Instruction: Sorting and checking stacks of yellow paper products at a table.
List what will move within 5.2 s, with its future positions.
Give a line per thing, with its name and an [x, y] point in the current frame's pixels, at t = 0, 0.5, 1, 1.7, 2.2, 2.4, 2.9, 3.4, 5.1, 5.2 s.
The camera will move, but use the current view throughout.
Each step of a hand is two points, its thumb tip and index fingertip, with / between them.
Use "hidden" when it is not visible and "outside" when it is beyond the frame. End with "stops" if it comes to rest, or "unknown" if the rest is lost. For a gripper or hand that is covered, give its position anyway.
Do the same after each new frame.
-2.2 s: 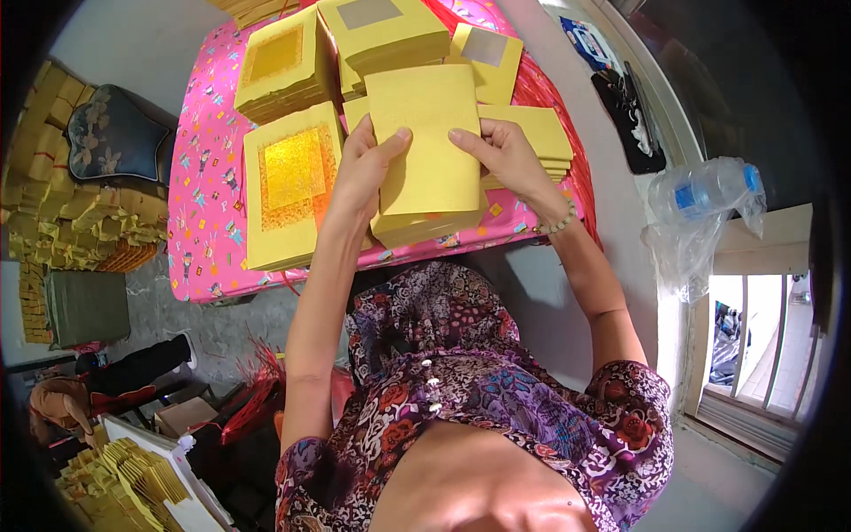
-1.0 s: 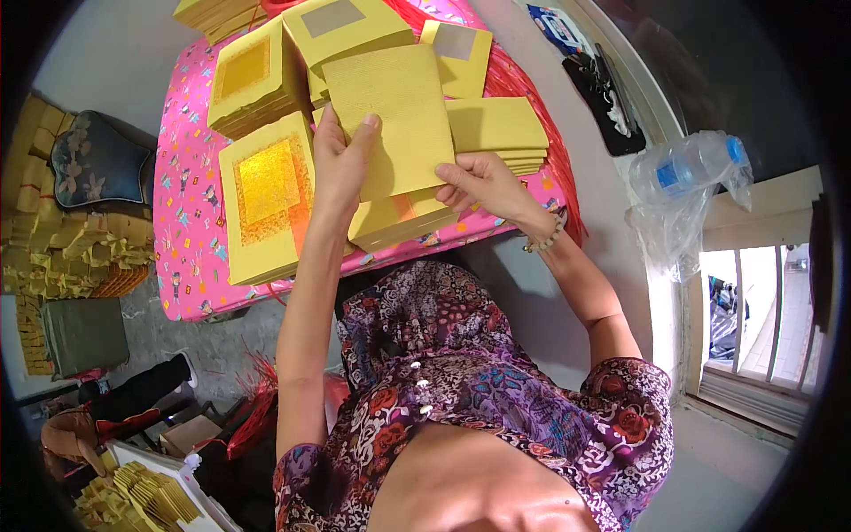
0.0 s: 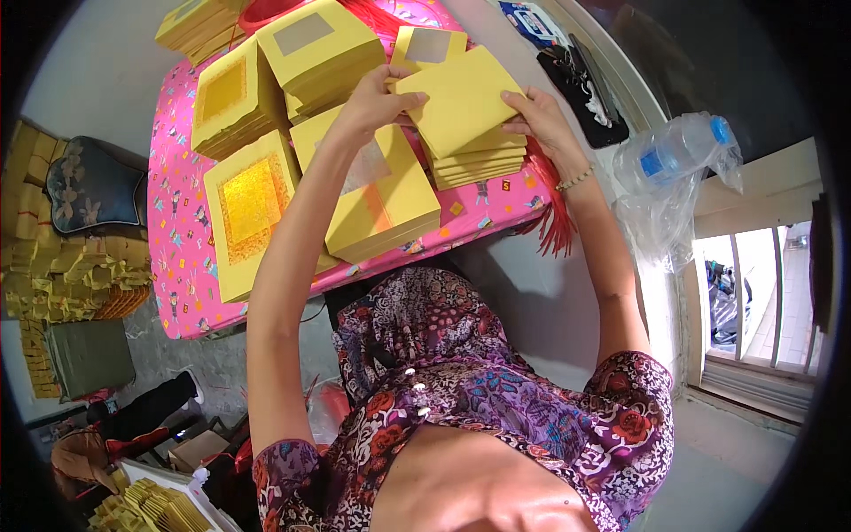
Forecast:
folded bundle of yellow joss paper: [460, 101] [472, 129] [470, 136] [454, 139] [439, 127] stops
left hand: [429, 96]/[417, 84] [432, 119]/[428, 100] [434, 132]/[431, 113] [442, 112]/[442, 93] [390, 218]/[385, 172] [379, 250]/[372, 195] [364, 254]/[354, 206] [338, 262]/[321, 208] [330, 252]/[337, 228] [331, 252]/[337, 229]
right hand: [506, 90]/[501, 93] [504, 131]/[509, 139] [502, 136]/[517, 123] [478, 144]/[482, 126] [479, 123]/[480, 114] [474, 118]/[474, 109] [412, 160]/[409, 138] [410, 179]/[411, 142] [430, 221]/[413, 159] [430, 221]/[414, 159]

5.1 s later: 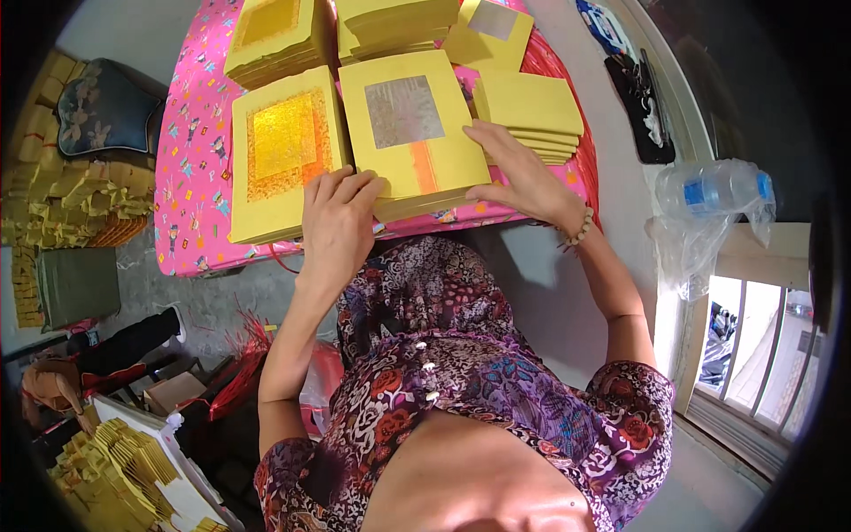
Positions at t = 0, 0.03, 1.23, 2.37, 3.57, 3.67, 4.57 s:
bundle of yellow joss paper with silver foil: [410, 124] [410, 124] [410, 122] [408, 119] [416, 93] [422, 97] [438, 109]
left hand: [364, 205]/[378, 181] [365, 205]/[378, 182] [408, 196]/[406, 181] [405, 186]/[399, 180] [378, 133]/[377, 119] [389, 137]/[388, 126] [431, 140]/[401, 93]
right hand: [475, 194]/[471, 128] [475, 194]/[472, 128] [467, 186]/[465, 167] [464, 173]/[469, 168] [462, 116]/[482, 69] [454, 128]/[457, 67] [438, 150]/[445, 88]

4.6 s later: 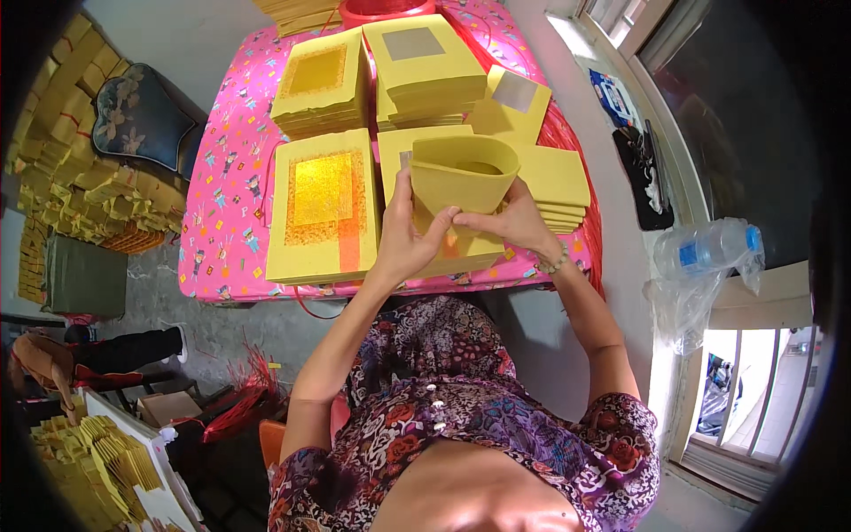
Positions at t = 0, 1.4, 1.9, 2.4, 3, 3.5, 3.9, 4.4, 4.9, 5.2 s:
bundle of yellow joss paper with silver foil: [461, 180] [462, 176] [463, 179] [462, 177] [465, 203] [461, 215] [459, 208] [452, 190] [461, 183] [482, 195]
left hand: [454, 208]/[431, 164] [458, 179]/[446, 152] [462, 170]/[441, 146] [461, 170]/[447, 145] [460, 204]/[440, 157] [454, 213]/[438, 167] [441, 207]/[428, 170] [435, 187]/[414, 151] [442, 187]/[428, 146] [467, 194]/[460, 150]
right hand: [459, 218]/[468, 160] [471, 180]/[468, 164] [473, 168]/[466, 154] [473, 167]/[464, 157] [485, 174]/[473, 167] [490, 174]/[476, 169] [473, 208]/[466, 210] [472, 220]/[465, 219] [483, 217]/[477, 220] [507, 189]/[499, 189]

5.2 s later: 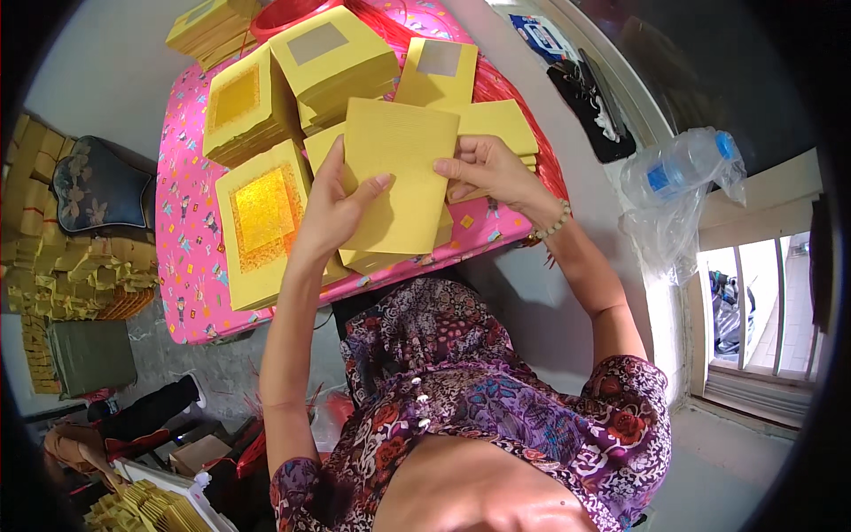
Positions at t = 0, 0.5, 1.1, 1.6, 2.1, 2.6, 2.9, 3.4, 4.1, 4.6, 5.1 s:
bundle of yellow joss paper with silver foil: [396, 176] [458, 108] [484, 137] [467, 149] [464, 156] [452, 143] stops
bundle of yellow joss paper with silver foil: hidden [371, 181] [371, 181] [371, 181] [371, 181] [371, 181] [371, 181] [368, 177] [368, 177] [367, 171] [367, 163]
left hand: [394, 176]/[378, 134] [424, 106]/[411, 86] [448, 128]/[440, 110] [449, 141]/[439, 121] [458, 123]/[455, 98] [390, 231]/[376, 206] [379, 253]/[364, 223] [378, 248]/[364, 228] [380, 244]/[363, 231] [378, 228]/[370, 205] [348, 197]/[345, 170]
right hand: [437, 160]/[433, 162] [504, 105]/[502, 104] [512, 146]/[520, 150] [485, 158]/[493, 134] [476, 173]/[480, 152] [468, 161]/[468, 143] [438, 230]/[430, 205] [435, 219]/[434, 209] [431, 212]/[433, 207] [424, 204]/[427, 190] [397, 187]/[400, 128]

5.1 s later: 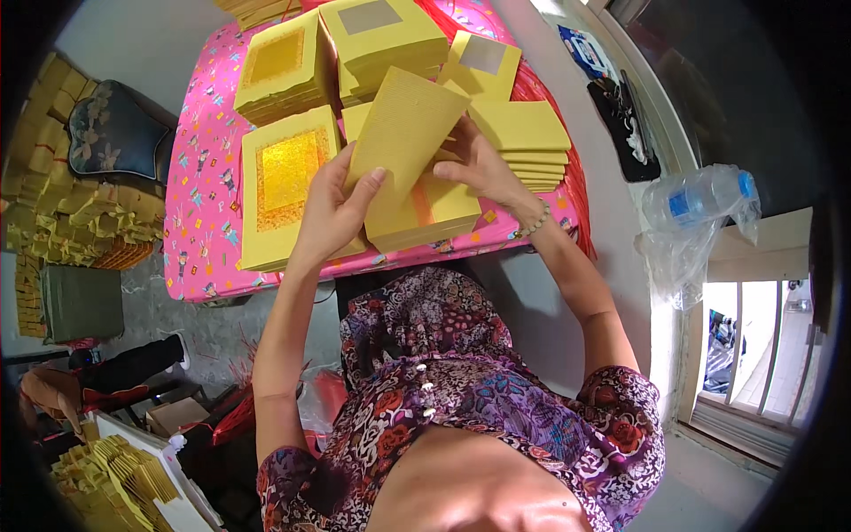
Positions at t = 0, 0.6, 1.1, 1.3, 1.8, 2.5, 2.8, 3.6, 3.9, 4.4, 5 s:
bundle of yellow joss paper with silver foil: [406, 141] [425, 142] [431, 143] [430, 144] [432, 138] [437, 143] [441, 149] [429, 170] [430, 177] [421, 161] [423, 142]
left hand: [384, 169]/[384, 143] [405, 165]/[378, 121] [417, 164]/[403, 125] [417, 166]/[400, 128] [425, 145]/[414, 114] [427, 151]/[416, 120] [430, 159]/[414, 119] [419, 168]/[410, 135] [418, 172]/[410, 140] [408, 157]/[403, 126] [408, 137]/[402, 116]
right hand: [432, 169]/[441, 114] [430, 173]/[435, 117] [439, 164]/[439, 125] [438, 165]/[435, 135] [439, 132]/[438, 113] [443, 138]/[441, 120] [448, 151]/[448, 123] [462, 132]/[451, 127] [471, 127]/[463, 131] [452, 156]/[445, 157] [453, 161]/[448, 167]

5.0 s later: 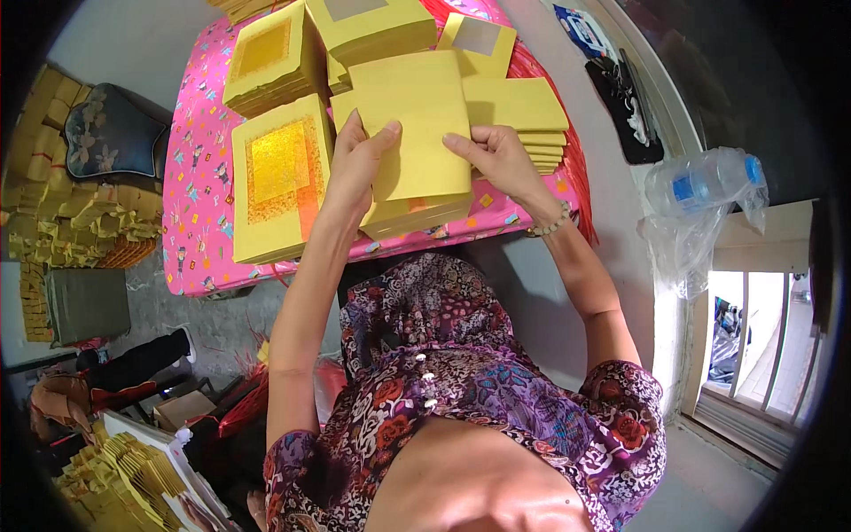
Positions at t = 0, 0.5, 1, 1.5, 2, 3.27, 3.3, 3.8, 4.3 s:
bundle of yellow joss paper with silver foil: [412, 125] [419, 103] [488, 106] [515, 80] [514, 117] [522, 103] stops
left hand: [399, 121]/[394, 100] [396, 108]/[386, 86] [451, 103]/[450, 78] [474, 72]/[457, 56] [474, 112]/[466, 87] [436, 157]/[436, 135] [431, 166]/[430, 142] [398, 227]/[401, 187] [396, 218]/[392, 204]
right hand: [447, 144]/[443, 151] [452, 154]/[444, 164] [515, 95]/[504, 94] [550, 90]/[549, 92] [543, 127]/[548, 130] [513, 110]/[512, 105] [513, 108]/[512, 102] [461, 185]/[457, 168] [434, 231]/[433, 198]

